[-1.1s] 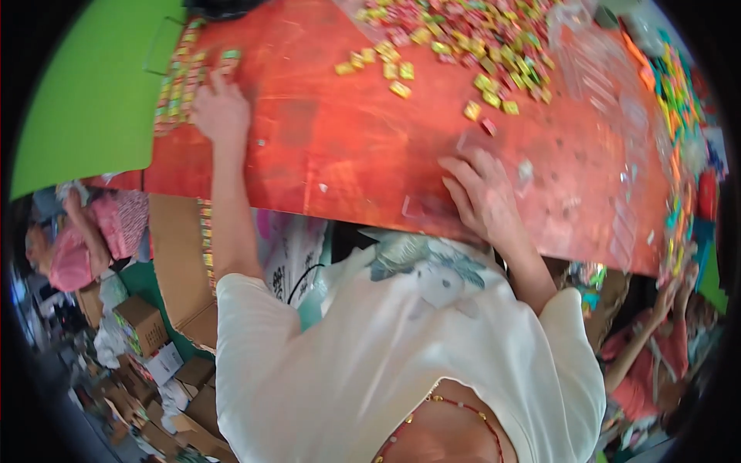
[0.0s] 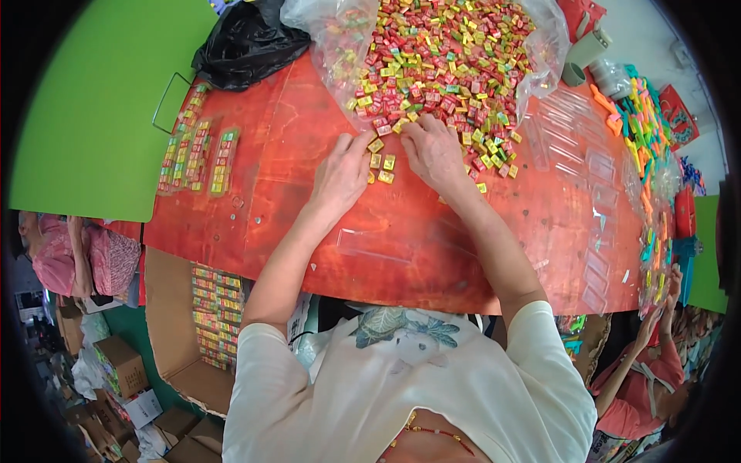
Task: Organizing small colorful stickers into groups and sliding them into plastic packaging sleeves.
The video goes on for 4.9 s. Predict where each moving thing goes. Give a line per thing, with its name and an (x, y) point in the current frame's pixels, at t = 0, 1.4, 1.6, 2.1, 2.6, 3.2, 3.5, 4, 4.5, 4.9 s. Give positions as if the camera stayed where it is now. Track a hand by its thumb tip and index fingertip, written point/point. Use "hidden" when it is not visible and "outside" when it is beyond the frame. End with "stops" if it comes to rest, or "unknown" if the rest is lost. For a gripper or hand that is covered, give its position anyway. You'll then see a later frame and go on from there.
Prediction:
yellow sticker: hidden (315, 195) (317, 198) (331, 222) (331, 222) (331, 222) (331, 222) (331, 222) hidden hidden
yellow sticker: hidden (327, 186) (327, 186) (328, 185) (320, 220) (321, 222) (322, 223) (322, 224) hidden hidden
yellow sticker: hidden (360, 202) (360, 205) (347, 218) stops
yellow sticker: hidden (351, 180) (351, 180) (344, 193) (357, 215) stops
red sticker: hidden hidden hidden (352, 180) (355, 182) (355, 182) (361, 211) stops
red sticker: hidden hidden hidden hidden hidden hidden hidden (409, 189) (387, 194) (368, 200)
left hand: (370, 155)/(370, 130) (314, 198)/(314, 170) (318, 205)/(316, 189) (326, 205)/(322, 180) (314, 225)/(312, 212) (349, 233)/(339, 200) (326, 236)/(319, 203) (325, 237)/(320, 211) (354, 227)/(344, 206) (343, 228)/(336, 213)
right hand: (404, 142)/(403, 128) (374, 214)/(368, 194) (371, 215)/(367, 199) (359, 209)/(350, 195) (369, 228)/(359, 211) (371, 199)/(362, 180) (374, 227)/(366, 207) (409, 216)/(404, 198) (409, 178)/(411, 164) (378, 210)/(379, 196)

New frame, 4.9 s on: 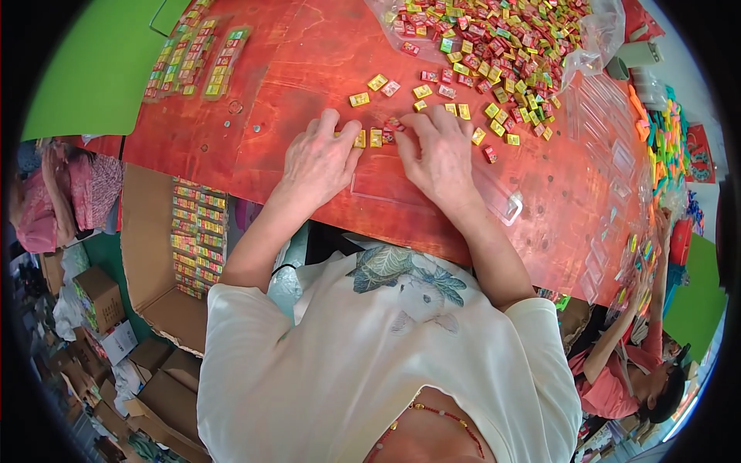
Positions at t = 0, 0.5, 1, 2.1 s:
yellow sticker: (376, 138) (348, 143) hidden hidden
red sticker: (388, 135) (361, 140) (365, 134) (362, 139)
green sticker: (446, 45) (446, 45) (446, 45) (402, 108)
right hand: (401, 137)/(405, 122) (371, 155)/(375, 138) (470, 110)/(472, 97) (407, 116)/(414, 104)

